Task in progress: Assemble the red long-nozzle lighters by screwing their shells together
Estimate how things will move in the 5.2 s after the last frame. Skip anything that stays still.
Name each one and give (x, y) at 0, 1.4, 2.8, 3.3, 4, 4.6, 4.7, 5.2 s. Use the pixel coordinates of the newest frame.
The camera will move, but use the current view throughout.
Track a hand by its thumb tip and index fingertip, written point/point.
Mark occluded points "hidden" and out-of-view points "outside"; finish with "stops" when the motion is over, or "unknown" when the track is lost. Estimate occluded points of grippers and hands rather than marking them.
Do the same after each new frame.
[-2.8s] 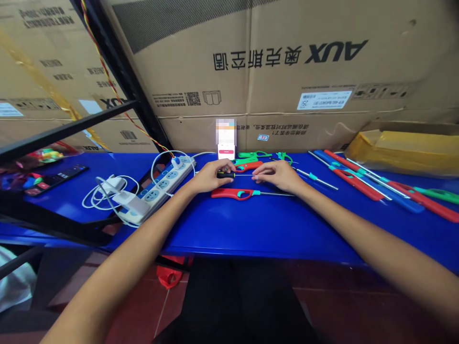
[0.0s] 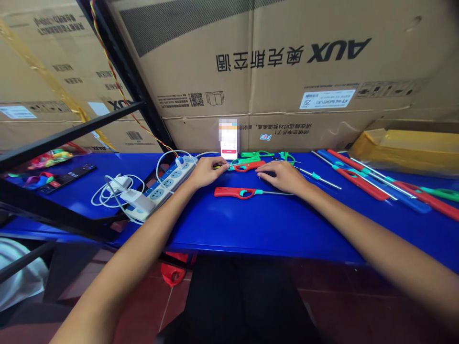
black and yellow screwdriver: (232, 170) (237, 182) stops
left hand: (229, 166)/(228, 169) (224, 172)/(235, 172) (233, 171)/(235, 169) (233, 170)/(236, 168) stops
right hand: (259, 175)/(252, 175) (254, 176)/(248, 167) (258, 170)/(248, 164) (259, 170)/(249, 165) (261, 169)/(252, 163) stops

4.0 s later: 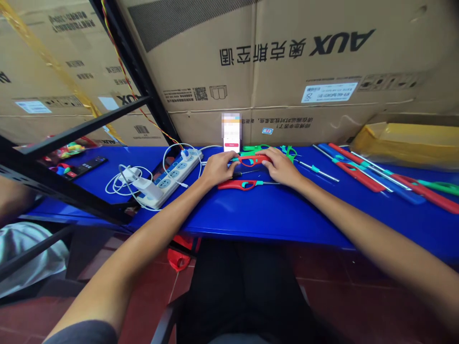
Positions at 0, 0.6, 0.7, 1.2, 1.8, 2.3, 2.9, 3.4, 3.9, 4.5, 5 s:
left hand: (238, 163)/(239, 160) (235, 163)/(235, 160) (235, 163)/(235, 160) (233, 160)/(237, 158) (236, 159)/(237, 157) (236, 162)/(238, 159) (235, 163)/(236, 165) (234, 162)/(237, 161) (235, 160)/(237, 161) (227, 160)/(231, 160) (227, 162)/(229, 163)
right hand: (263, 162)/(253, 156) (261, 163)/(255, 158) (261, 164)/(255, 159) (262, 164)/(257, 157) (257, 164)/(255, 161) (259, 163)/(252, 161) (264, 158)/(265, 158) (265, 157)/(266, 159) (260, 164)/(260, 156) (262, 163)/(262, 160) (262, 163)/(263, 161)

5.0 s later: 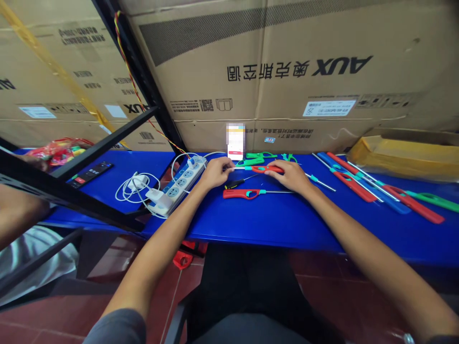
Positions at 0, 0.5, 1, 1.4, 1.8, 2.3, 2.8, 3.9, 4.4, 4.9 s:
left hand: (231, 170)/(233, 170) (236, 171)/(230, 172) stops

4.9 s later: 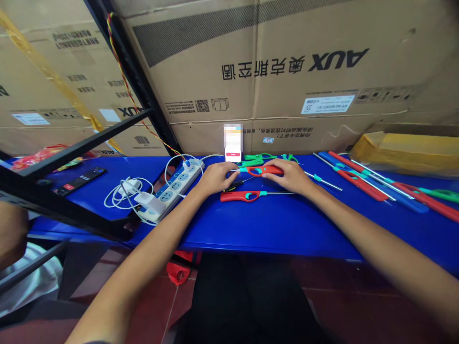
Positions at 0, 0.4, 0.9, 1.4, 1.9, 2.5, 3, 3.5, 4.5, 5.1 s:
right hand: (262, 175)/(261, 168) (260, 177)/(258, 171) (260, 179)/(254, 171) (259, 180)/(253, 171) (263, 178)/(256, 170) (263, 177)/(256, 169) (264, 176)/(258, 172) (263, 175)/(258, 172) (263, 175)/(259, 174) (268, 174)/(259, 180)

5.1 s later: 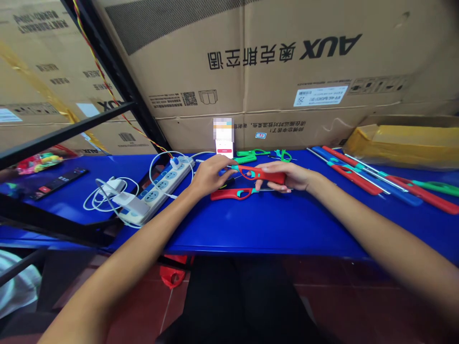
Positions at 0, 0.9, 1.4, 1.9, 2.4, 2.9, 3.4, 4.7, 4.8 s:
red long-nozzle lighter: (250, 173) (249, 167) (254, 167) (255, 166) (258, 163) (251, 173) (243, 173) (245, 174) (246, 175)
left hand: (235, 170)/(237, 167) (232, 167)/(236, 158) (192, 147)/(198, 148) (181, 143)/(190, 144) (188, 147)/(195, 147) (246, 174)/(247, 171) (238, 171)/(241, 170) (241, 172)/(242, 170) (241, 172)/(242, 171)
right hand: (260, 170)/(251, 176) (258, 182)/(255, 176) (268, 175)/(260, 171) (269, 177)/(265, 172) (263, 176)/(256, 169) (257, 188)/(250, 177) (244, 184)/(241, 178) (249, 176)/(250, 178) (249, 176)/(252, 181)

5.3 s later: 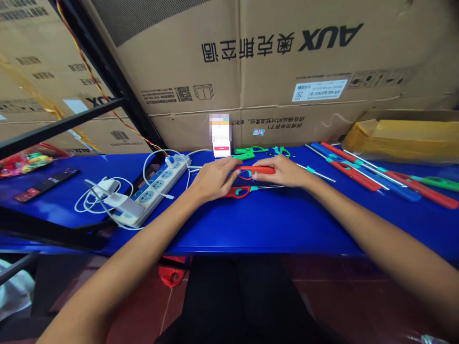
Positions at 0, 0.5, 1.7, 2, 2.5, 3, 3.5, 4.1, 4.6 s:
red long-nozzle lighter: (245, 171) (250, 169) (256, 168) (256, 169) (257, 169) (255, 169) (254, 168) (249, 169) (248, 166)
left hand: (239, 172)/(242, 167) (233, 173)/(240, 166) (229, 170)/(231, 173) (229, 170)/(233, 172) (231, 168)/(235, 168) (233, 172)/(238, 172) (232, 168)/(236, 164) (231, 170)/(232, 170) (229, 164)/(230, 164)
right hand: (251, 178)/(251, 178) (257, 174)/(257, 176) (262, 174)/(263, 175) (263, 173)/(265, 177) (264, 171)/(265, 176) (262, 176)/(262, 175) (259, 175)/(262, 174) (260, 173)/(256, 169) (258, 174)/(258, 169)

